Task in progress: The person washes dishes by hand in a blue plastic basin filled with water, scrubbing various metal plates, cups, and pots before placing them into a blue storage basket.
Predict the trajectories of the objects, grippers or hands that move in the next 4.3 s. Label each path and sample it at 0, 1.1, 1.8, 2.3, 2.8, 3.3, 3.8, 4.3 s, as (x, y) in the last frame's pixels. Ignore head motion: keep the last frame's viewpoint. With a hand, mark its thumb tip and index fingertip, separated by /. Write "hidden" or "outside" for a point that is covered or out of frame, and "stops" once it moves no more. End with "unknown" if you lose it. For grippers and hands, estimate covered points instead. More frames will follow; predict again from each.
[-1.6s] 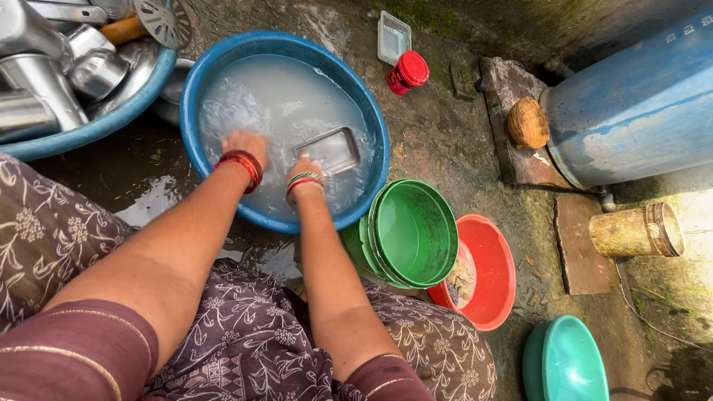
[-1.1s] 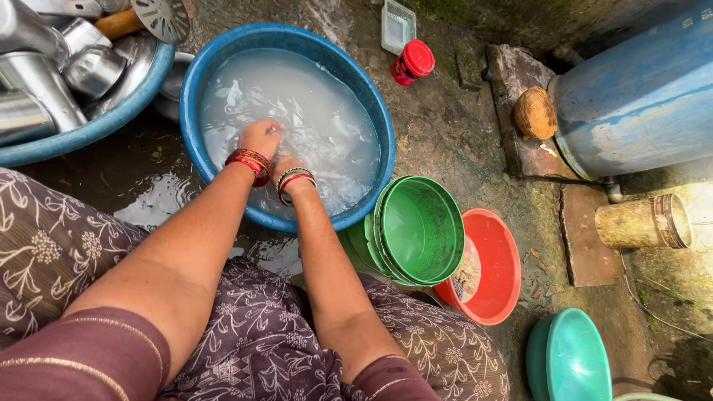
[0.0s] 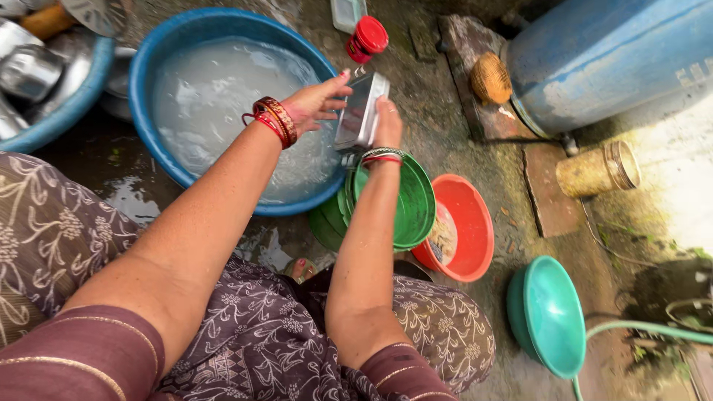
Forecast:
rectangular steel lunch box: (362, 113) (378, 184) outside outside stops
perforated steel skimmer spoon: hidden hidden hidden hidden hidden hidden (312, 106) (285, 84)
left hand: (341, 75)/(349, 93) (378, 142)/(372, 153) (202, 11)/(119, 5) outside (258, 133)/(239, 124) (229, 144)/(223, 136) (285, 117)/(266, 112) (223, 41)/(215, 68)
right hand: (382, 102)/(373, 104) (401, 170)/(386, 174) (220, 84)/(235, 38) (89, 90)/(79, 73) (285, 139)/(297, 128) (285, 129)/(295, 118) (337, 93)/(370, 84) (293, 74)/(282, 69)

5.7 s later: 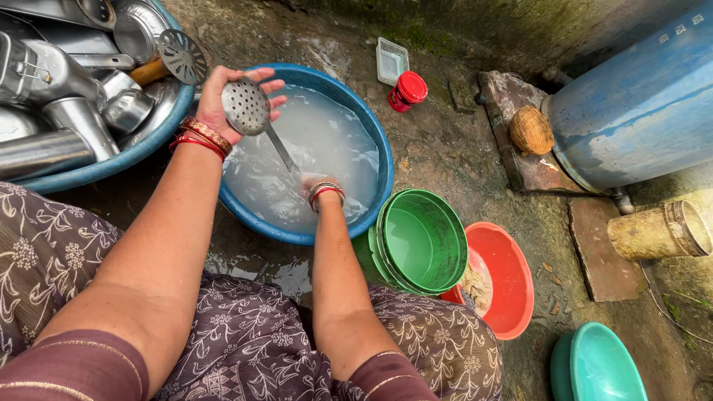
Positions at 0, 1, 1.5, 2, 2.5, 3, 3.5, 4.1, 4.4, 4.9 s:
perforated steel skimmer spoon: (267, 131) (307, 107) (307, 167) (298, 112) (335, 101) (306, 167) (364, 130) (365, 91) outside outside
left hand: (236, 64)/(270, 67) (305, 86)/(307, 92) (270, 72)/(287, 76) (293, 38)/(293, 36) (352, 61)/(358, 87) (347, 166)/(341, 170) (362, 140)/(359, 145) (285, 121)/(285, 137) (178, 99)/(191, 106) outside/(45, 36)
right hand: (321, 165)/(311, 165) (331, 85)/(316, 91) (274, 91)/(277, 71) (317, 134)/(307, 145) (355, 132)/(348, 140) (422, 210)/(415, 206) (399, 112)/(395, 117) (392, 85)/(385, 76) (176, 86)/(167, 73) (19, 27)/(18, 7)

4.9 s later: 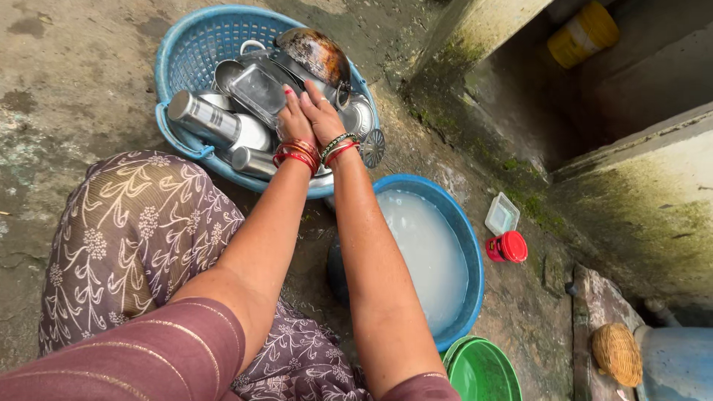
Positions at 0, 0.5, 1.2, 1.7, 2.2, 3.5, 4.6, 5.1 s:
perforated steel skimmer spoon: (320, 85) (256, 64) hidden hidden hidden hidden hidden hidden
shallow round steel plate: hidden hidden hidden hidden (387, 243) (392, 235) (474, 225) (468, 244)
left hand: (290, 90)/(306, 104) (286, 102)/(291, 109) (359, 156)/(356, 166) (378, 226)/(363, 219) (347, 236)/(343, 234) (379, 206)/(371, 213) (473, 200)/(461, 206) (458, 204)/(444, 221)
right hand: (303, 97)/(304, 84) (304, 108)/(295, 94) (359, 162)/(354, 155) (409, 273)/(419, 275) (428, 272)/(434, 267) (392, 259)/(396, 261) (475, 248)/(483, 249) (474, 338)/(471, 328)

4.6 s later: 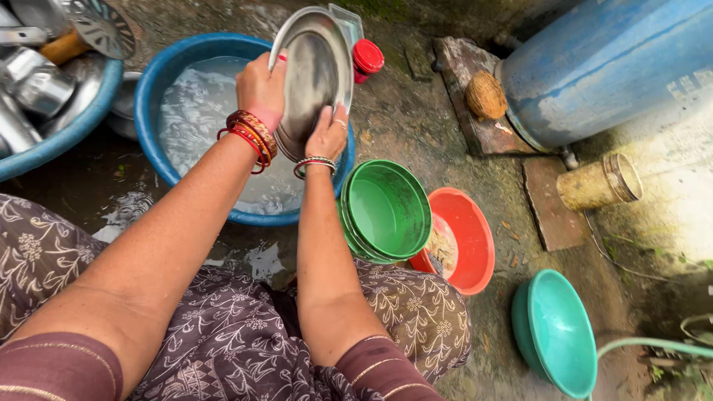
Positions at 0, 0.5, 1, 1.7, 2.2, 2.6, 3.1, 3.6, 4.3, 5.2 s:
shallow round steel plate: (312, 84) (318, 111) (339, 122) (357, 109) (354, 103) (319, 104) (329, 109) outside outside hidden
left hand: (282, 53)/(278, 69) (276, 68)/(278, 98) (310, 77)/(305, 95) (354, 78)/(345, 51) (333, 73)/(316, 85) (278, 65)/(280, 89) (304, 72)/(291, 98) outside/(104, 7) outside (227, 153)/(208, 142)
right hand: (332, 110)/(346, 105) (389, 192)/(384, 185) (308, 104)/(322, 78) (372, 144)/(379, 139) (383, 187)/(377, 180) (382, 135)/(374, 126) (349, 65)/(358, 49) (233, 48)/(239, 41) outside (285, 170)/(299, 162)

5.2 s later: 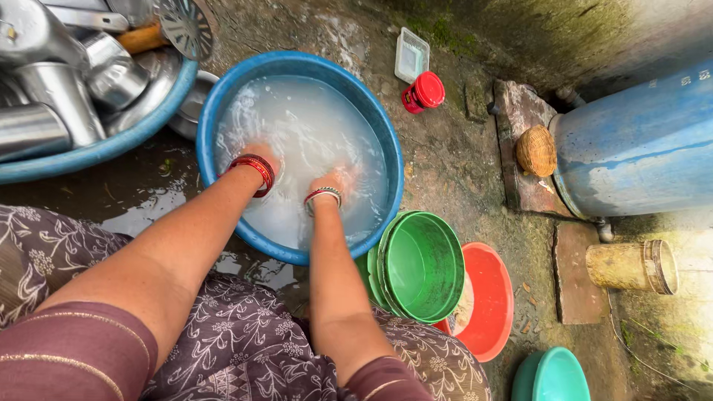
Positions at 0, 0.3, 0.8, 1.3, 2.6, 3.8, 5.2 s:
large deep-rimmed steel plate: hidden (300, 175) (358, 160) (431, 132) (348, 122) (393, 124) (422, 128)
left hand: (278, 160)/(261, 145) (269, 165)/(259, 158) (303, 158)/(289, 155) (284, 145)/(272, 149) (347, 90)/(321, 91) (368, 74)/(354, 89) (436, 98)/(433, 51)
right hand: (324, 185)/(338, 179) (345, 190)/(352, 183) (404, 140)/(413, 122) (471, 143)/(495, 123) (305, 104)/(329, 90) (419, 213)/(413, 202) (426, 180)/(426, 175)

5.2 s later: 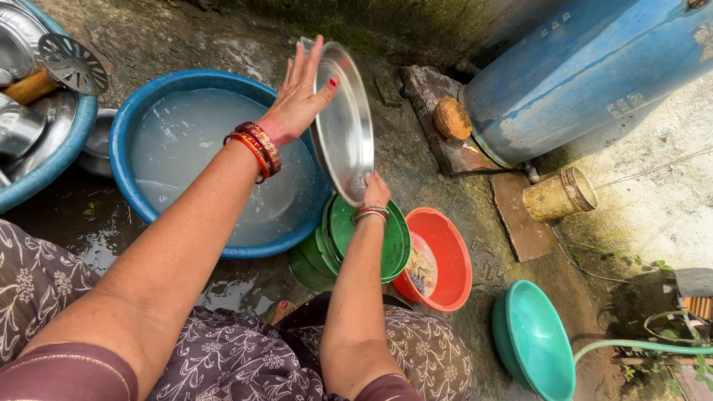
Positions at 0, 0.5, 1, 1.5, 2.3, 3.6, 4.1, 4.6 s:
large deep-rimmed steel plate: (343, 123) (316, 138) (306, 114) (303, 109) outside outside outside hidden
left hand: (335, 90)/(319, 48) (280, 81)/(269, 98) (250, 74)/(258, 96) (264, 76)/(263, 100) outside outside outside (189, 79)/(193, 57)
right hand: (367, 171)/(367, 166) (368, 216)/(359, 210) (293, 114)/(290, 101) (352, 80)/(350, 84) outside outside outside (197, 81)/(203, 50)

